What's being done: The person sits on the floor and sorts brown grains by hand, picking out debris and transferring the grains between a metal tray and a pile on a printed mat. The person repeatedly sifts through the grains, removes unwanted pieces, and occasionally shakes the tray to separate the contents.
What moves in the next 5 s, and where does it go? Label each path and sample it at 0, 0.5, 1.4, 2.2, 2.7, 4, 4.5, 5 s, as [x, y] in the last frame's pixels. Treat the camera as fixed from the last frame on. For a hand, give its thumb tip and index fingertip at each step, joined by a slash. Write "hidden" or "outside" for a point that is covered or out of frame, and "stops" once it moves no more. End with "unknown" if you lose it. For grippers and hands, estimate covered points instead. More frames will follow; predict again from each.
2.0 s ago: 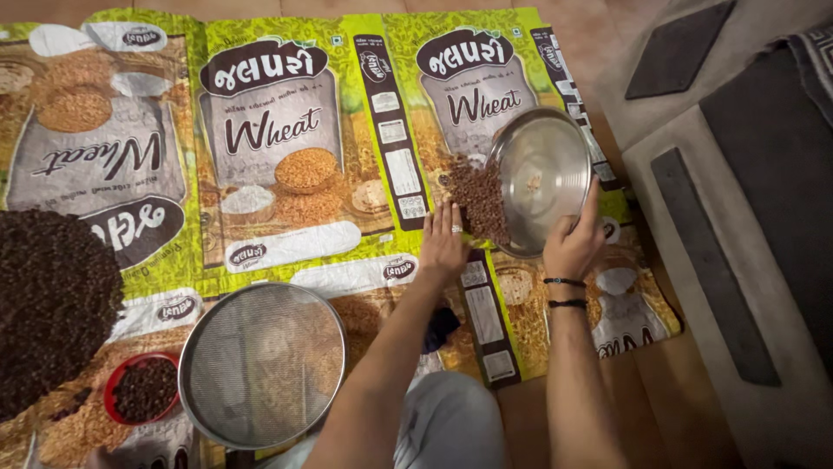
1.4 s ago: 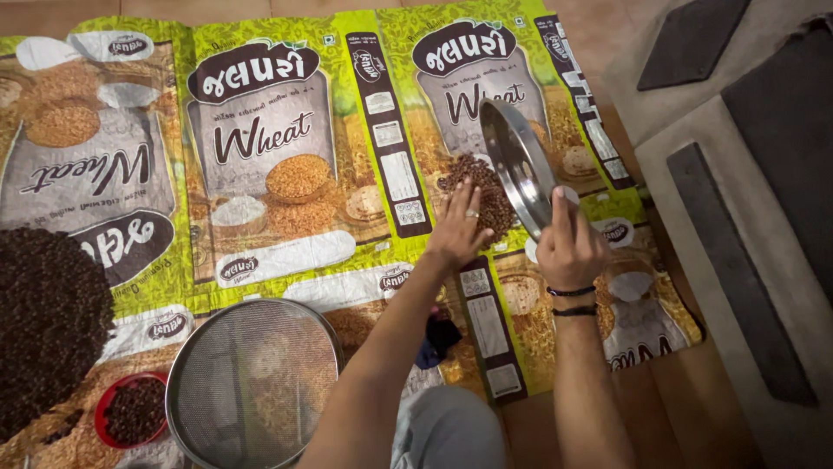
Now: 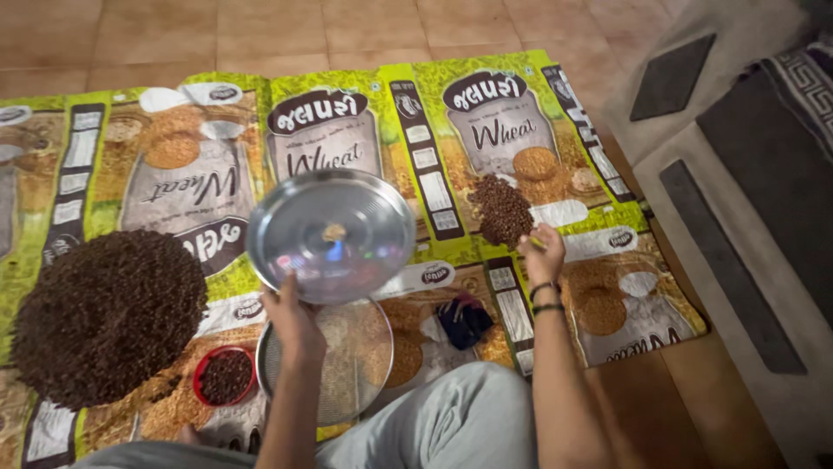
round steel plate: [332, 236] [309, 355] [216, 352] [324, 338] stops
round metal mesh sieve: [328, 358] [352, 330] [399, 274] [389, 249] [329, 307] [339, 332] [337, 329] [332, 331]
left hand: [292, 274]/[277, 269] [226, 366]/[236, 348] [159, 375]/[166, 359] [284, 342]/[265, 335] [247, 349]/[263, 324] [284, 371]/[278, 361] [289, 367]/[276, 348] [295, 370]/[261, 345]
right hand: [523, 238]/[537, 224] [413, 317]/[406, 302] [449, 312]/[462, 298] [433, 302]/[443, 292] [400, 320]/[411, 294] [390, 337]/[397, 303] stops

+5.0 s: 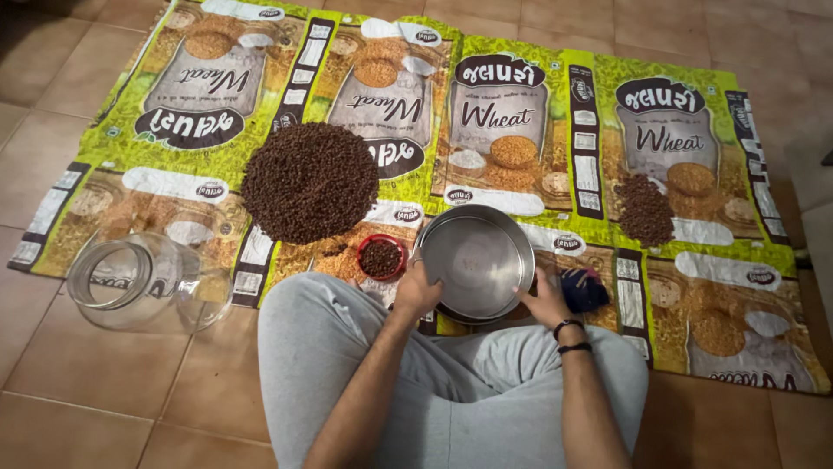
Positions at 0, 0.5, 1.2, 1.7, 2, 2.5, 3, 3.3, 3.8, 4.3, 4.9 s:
left hand: [442, 280]/[418, 252] [446, 278]/[420, 254] [449, 281]/[418, 244] [450, 282]/[419, 244] [449, 282]/[419, 244] [449, 283]/[420, 244] [449, 283]/[420, 244] [449, 282]/[420, 244] [451, 280]/[420, 241] [333, 154]/[325, 142] [289, 160]/[287, 157]
right hand: [516, 287]/[536, 260] [516, 289]/[528, 260] [524, 282]/[537, 255] [523, 281]/[532, 258] [523, 282]/[530, 258] [522, 282]/[529, 259] [523, 283]/[528, 260] [523, 284]/[528, 260] [526, 282]/[528, 261] [457, 246]/[453, 238] [345, 242]/[336, 231]

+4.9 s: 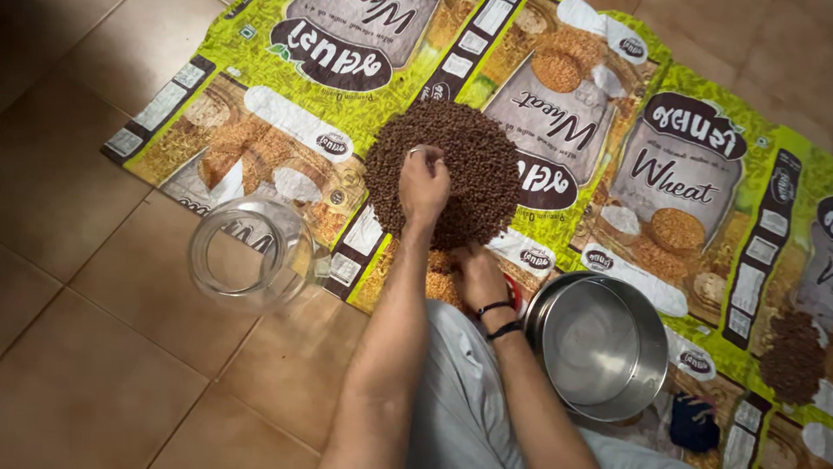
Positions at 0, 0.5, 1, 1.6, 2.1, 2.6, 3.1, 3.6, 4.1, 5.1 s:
left hand: [439, 161]/[437, 153] [440, 162]/[439, 156] [444, 163]/[444, 159] [444, 164]/[445, 161] [443, 165]/[444, 161] [444, 167]/[446, 164] [445, 167]/[447, 163] [445, 166]/[446, 163] [444, 168]/[444, 165] [418, 174]/[417, 161]
right hand: [458, 273]/[453, 256] [449, 271]/[434, 257] [443, 273]/[433, 256] [414, 270]/[417, 257] [432, 287]/[432, 280] [430, 251]/[426, 238] [417, 295]/[414, 288] [423, 278]/[418, 268] [457, 264]/[445, 258] [460, 239]/[467, 222]

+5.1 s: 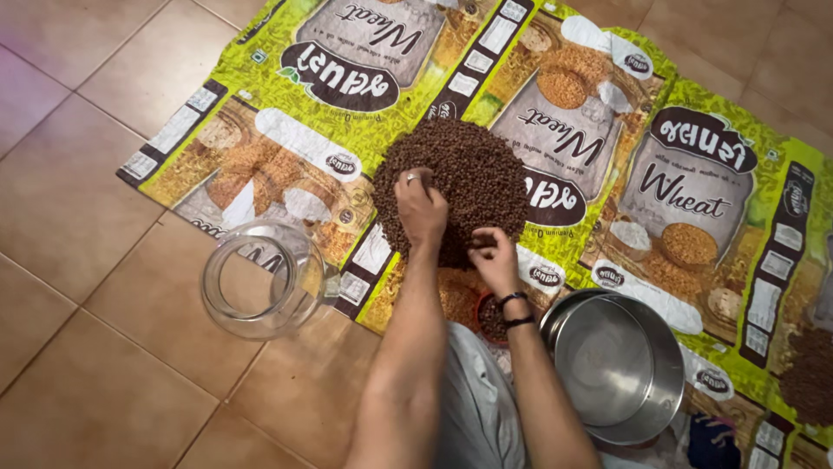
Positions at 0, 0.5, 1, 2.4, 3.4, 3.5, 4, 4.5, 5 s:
handful of brown grains: hidden hidden [464, 168] [562, 297] [630, 386] [641, 392] [616, 391] [645, 375] [645, 375]
left hand: [428, 188]/[427, 176] [450, 179]/[430, 148] [458, 169]/[442, 144] [526, 252]/[548, 268] [607, 370]/[624, 359] [619, 370]/[633, 360] [598, 376]/[609, 366] [624, 407]/[642, 412] [639, 375]/[611, 358]
right hand: [469, 252]/[476, 234] [481, 196]/[513, 170] [472, 173]/[485, 151] [620, 279]/[597, 282] [661, 393]/[652, 370] [679, 403]/[669, 378] [643, 396]/[634, 370] [712, 428]/[711, 405] [701, 420]/[705, 408]

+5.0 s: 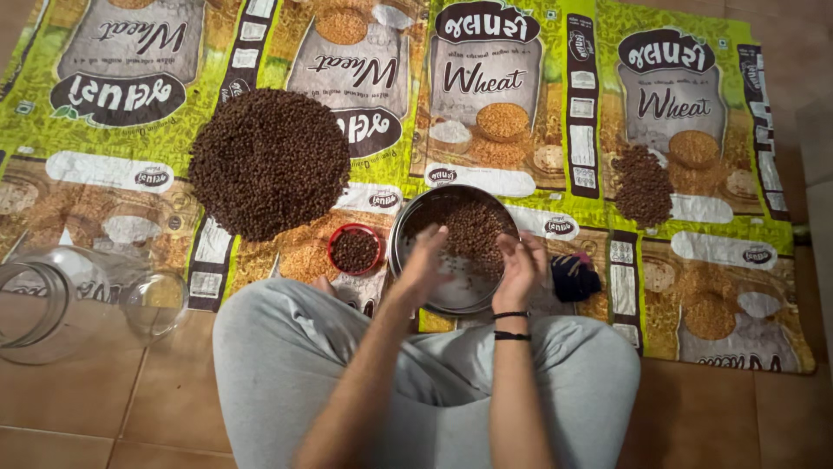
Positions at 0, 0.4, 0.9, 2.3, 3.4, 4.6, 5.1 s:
handful of brown grains: hidden hidden hidden [284, 141] [484, 272] [513, 288] [501, 294]
left hand: [442, 230]/[437, 230] [318, 157]/[320, 154] [243, 141]/[218, 127] [257, 133]/[268, 123] [460, 254]/[474, 240] [494, 284]/[511, 272] [483, 285]/[498, 273]
right hand: [519, 246]/[521, 235] [512, 251]/[508, 246] [356, 216]/[361, 190] [296, 125]/[285, 116] [515, 254]/[497, 255] [539, 268]/[539, 255] [543, 264]/[544, 255]

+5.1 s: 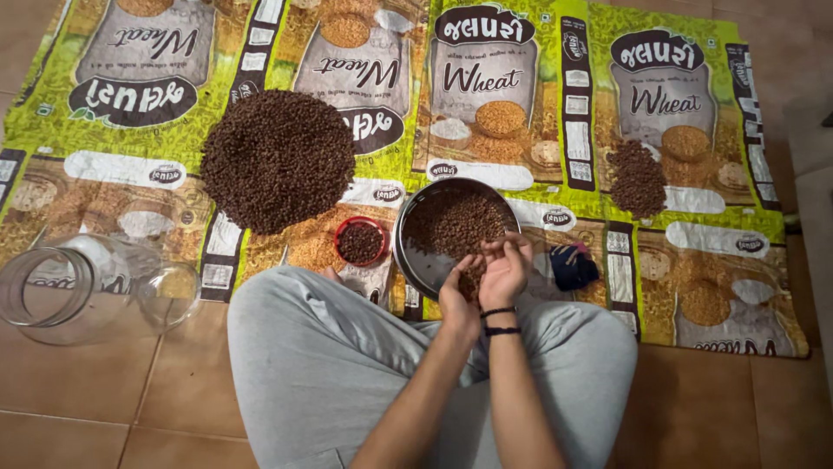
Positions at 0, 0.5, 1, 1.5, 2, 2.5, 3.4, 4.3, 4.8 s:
left hand: [458, 270]/[472, 257] [429, 233]/[437, 249] [427, 204]/[434, 226] [402, 162]/[399, 184] [232, 139]/[249, 150] [242, 124]/[255, 122] [318, 181]/[296, 151] [311, 153]/[304, 161] [287, 116]/[299, 141]
right hand: [510, 244]/[511, 236] [561, 254]/[562, 250] [533, 245]/[529, 242] [528, 245]/[525, 243] [512, 249]/[507, 245] [508, 248]/[503, 247] [523, 262]/[532, 246] [529, 238]/[525, 236] [526, 237]/[522, 234]

